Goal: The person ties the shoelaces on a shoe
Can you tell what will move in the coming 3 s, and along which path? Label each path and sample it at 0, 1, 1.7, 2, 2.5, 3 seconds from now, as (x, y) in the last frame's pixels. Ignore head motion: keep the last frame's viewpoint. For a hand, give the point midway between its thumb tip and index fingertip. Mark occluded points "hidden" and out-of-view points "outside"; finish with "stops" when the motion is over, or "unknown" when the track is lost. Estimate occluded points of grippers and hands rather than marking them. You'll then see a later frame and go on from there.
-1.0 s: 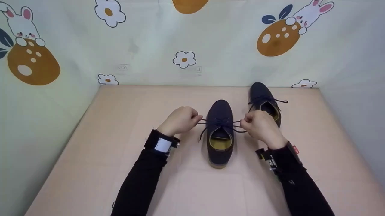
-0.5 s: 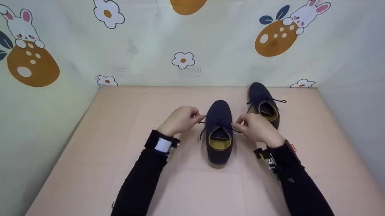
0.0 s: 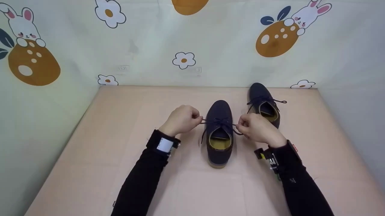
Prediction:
navy shoe with yellow lining: (220, 133) (220, 133) (220, 133) (220, 133) (219, 133) (215, 119)
navy shoelace: (220, 124) (219, 126) (220, 125) (220, 125) (220, 124) (217, 111)
left hand: (195, 122) (191, 133) (190, 123) (202, 134) (207, 138) (201, 125)
right hand: (238, 130) (242, 136) (244, 123) (236, 134) (229, 141) (224, 126)

